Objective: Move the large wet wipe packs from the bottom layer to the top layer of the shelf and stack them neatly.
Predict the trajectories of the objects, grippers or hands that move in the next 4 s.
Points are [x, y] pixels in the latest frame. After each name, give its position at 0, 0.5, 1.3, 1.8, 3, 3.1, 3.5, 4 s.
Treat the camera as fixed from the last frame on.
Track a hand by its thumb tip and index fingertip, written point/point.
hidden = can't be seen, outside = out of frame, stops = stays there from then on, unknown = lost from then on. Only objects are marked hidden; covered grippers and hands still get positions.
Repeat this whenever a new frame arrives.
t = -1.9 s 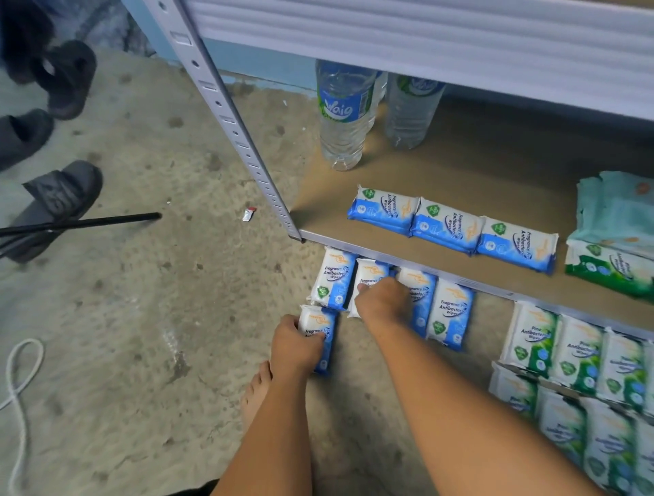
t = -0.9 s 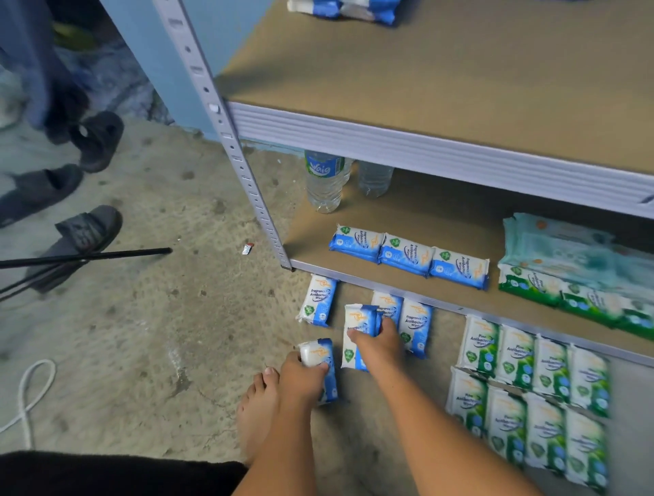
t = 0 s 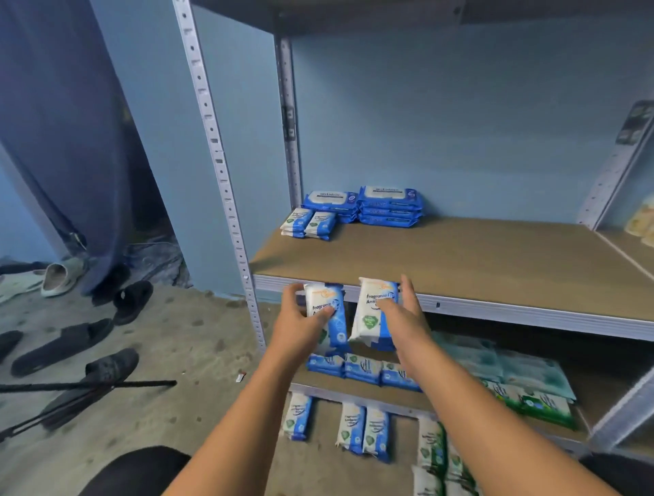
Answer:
small blue-white wipe pack stack: [326, 317] [336, 262] [339, 259] [340, 259] [343, 227] stops
small blue-white wipe pack stack: [376, 312] [375, 263] [369, 261] [369, 262] [364, 229] stops
left hand: [332, 308]/[309, 287] [342, 249]/[331, 230] [341, 252]/[343, 242] [333, 270]/[342, 258] [338, 236]/[342, 224] stops
right hand: [376, 301]/[401, 271] [378, 252]/[384, 234] [364, 257]/[364, 253] [366, 272]/[363, 264] [368, 240]/[361, 226] stops

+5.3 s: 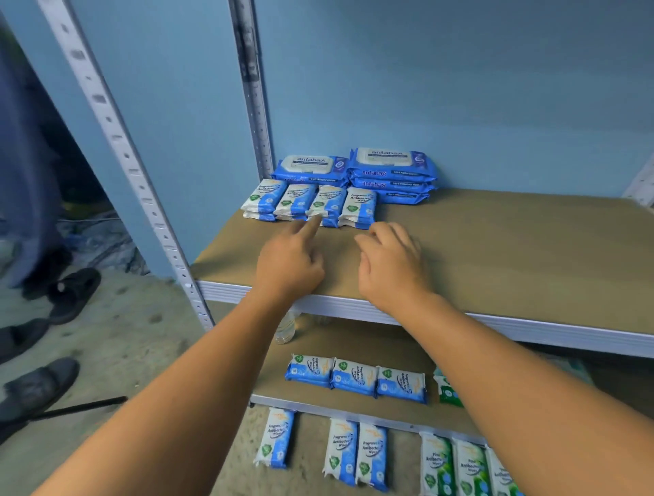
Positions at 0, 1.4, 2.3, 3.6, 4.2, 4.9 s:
small blue-white wipe pack stack: [341, 450] [341, 450] [344, 450] [413, 337] [397, 258] [394, 263]
small blue-white wipe pack stack: [372, 455] [372, 455] [372, 468] [463, 320] [443, 262] [438, 270]
left hand: [313, 253]/[316, 215] [317, 442]/[318, 421] [342, 449]/[339, 448] [420, 335]/[389, 303] [395, 244]/[372, 224] [397, 263]/[397, 249]
right hand: [370, 262]/[364, 247] [398, 451]/[390, 454] [365, 453]/[369, 458] [476, 313]/[474, 306] [449, 237]/[458, 230] [442, 266]/[440, 265]

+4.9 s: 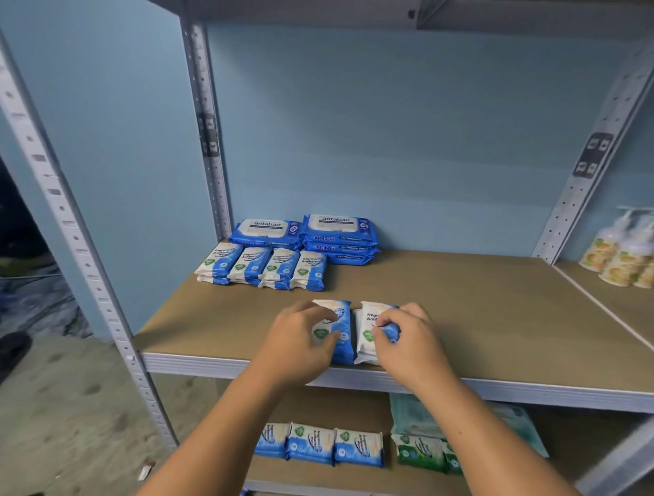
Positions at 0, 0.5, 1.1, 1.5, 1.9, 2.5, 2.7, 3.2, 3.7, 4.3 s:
small blue-white wipe pack stack: [333, 329] [333, 331] [344, 313] [346, 280] [342, 273] stops
small blue-white wipe pack stack: [377, 331] [373, 332] [379, 315] [378, 282] [372, 273] stops
left hand: [336, 329]/[338, 314] [336, 348]/[342, 326] [337, 333]/[350, 315] [339, 294]/[347, 278] [335, 287]/[340, 266] [335, 288]/[334, 286] [331, 292]/[331, 290] [248, 383]/[256, 372] outside/[164, 469] outside
right hand: [377, 329]/[376, 328] [379, 329]/[372, 324] [379, 340]/[373, 327] [378, 303]/[372, 287] [380, 296]/[372, 273] [381, 292]/[380, 276] [384, 293]/[387, 270] [355, 382]/[346, 364] outside [273, 470]/[270, 478]

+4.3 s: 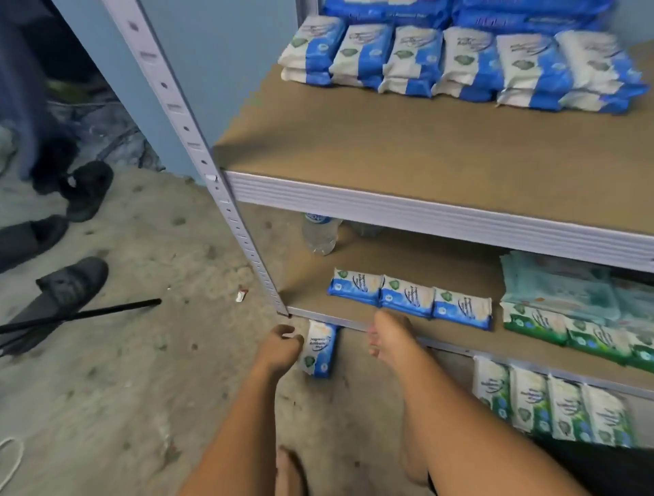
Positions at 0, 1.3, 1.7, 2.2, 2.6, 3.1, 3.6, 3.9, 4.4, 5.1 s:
small blue-white wipe pack stack: [319, 349] [323, 347] [326, 357] [332, 383] [357, 380] [336, 176] [323, 139] [310, 140] [308, 138] [288, 99]
small blue-white wipe pack stack: [356, 285] [322, 277] [327, 289] [367, 343] [433, 356] [452, 152] [384, 127] [380, 144] [391, 140] [345, 103]
left hand: [300, 338]/[295, 330] [321, 347]/[314, 339] [325, 361]/[316, 353] [333, 384]/[316, 338] [367, 396]/[336, 326] [351, 163]/[276, 53] [318, 100]/[275, 72] [285, 107]/[281, 73] [274, 167]/[314, 115] [279, 139]/[287, 102]
right hand: [373, 319]/[369, 324] [316, 275]/[332, 264] [322, 287]/[336, 271] [372, 336]/[374, 301] [448, 350]/[471, 294] [493, 103]/outside [398, 91]/[423, 22] [398, 112]/[390, 76] [399, 184]/[389, 129] [352, 141]/[350, 92]

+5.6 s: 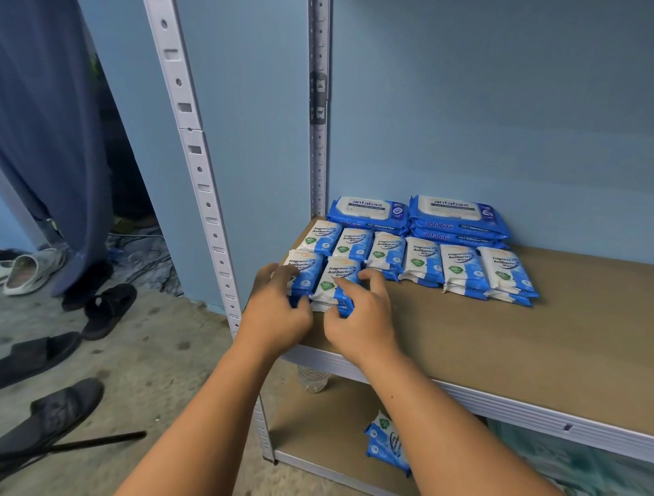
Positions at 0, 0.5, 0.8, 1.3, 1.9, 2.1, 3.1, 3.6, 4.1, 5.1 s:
small blue-white wipe pack stack: [386, 442] [386, 442] [386, 442] [386, 442] [386, 442] [386, 442] [399, 448] [398, 449] [396, 449] outside
small blue-white wipe pack stack: [445, 466] [445, 466] [445, 466] [445, 466] [445, 466] [445, 466] [451, 459] [449, 455] [445, 452] outside
left hand: [304, 295]/[298, 268] [308, 280]/[299, 266] [307, 280]/[301, 265] [311, 313]/[312, 281] [373, 459]/[388, 447] [372, 453]/[392, 431] [393, 440]/[402, 433] [391, 443]/[399, 428] [385, 447]/[392, 439] outside/[427, 476]
right hand: [329, 307]/[336, 282] [345, 309]/[346, 283] [341, 303]/[344, 276] [432, 330]/[410, 311] outside [478, 493]/outside [453, 451]/[448, 469] [456, 450]/[462, 459] [446, 444]/[458, 457] outside/[539, 483]

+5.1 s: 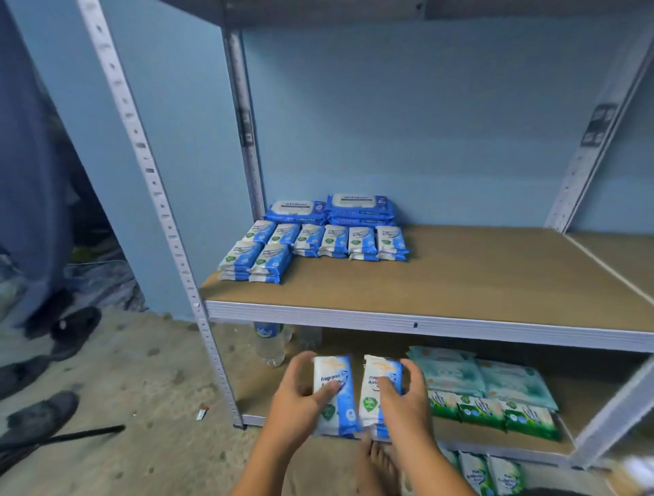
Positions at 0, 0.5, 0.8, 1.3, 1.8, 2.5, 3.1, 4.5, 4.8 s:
small blue-white wipe pack stack: [334, 394] [324, 311] [314, 289] [314, 283] [312, 281] [305, 275] [300, 259] [296, 265] [296, 265]
small blue-white wipe pack stack: [381, 395] [370, 298] [363, 278] [349, 281] [353, 278] [344, 278] [332, 269] stops
left hand: [341, 384]/[322, 358] [333, 300]/[317, 263] [323, 278]/[298, 245] [305, 265]/[301, 255] [325, 304]/[325, 275] [307, 295]/[311, 270] [294, 278]/[302, 256] [373, 330]/[383, 315] [414, 375]/[427, 368]
right hand: [384, 380]/[398, 359] [373, 282]/[389, 259] [369, 263]/[396, 242] [351, 268]/[359, 251] [349, 293]/[347, 277] [355, 301]/[341, 278] [339, 289]/[330, 268] [415, 316]/[403, 313] [513, 389]/[491, 393]

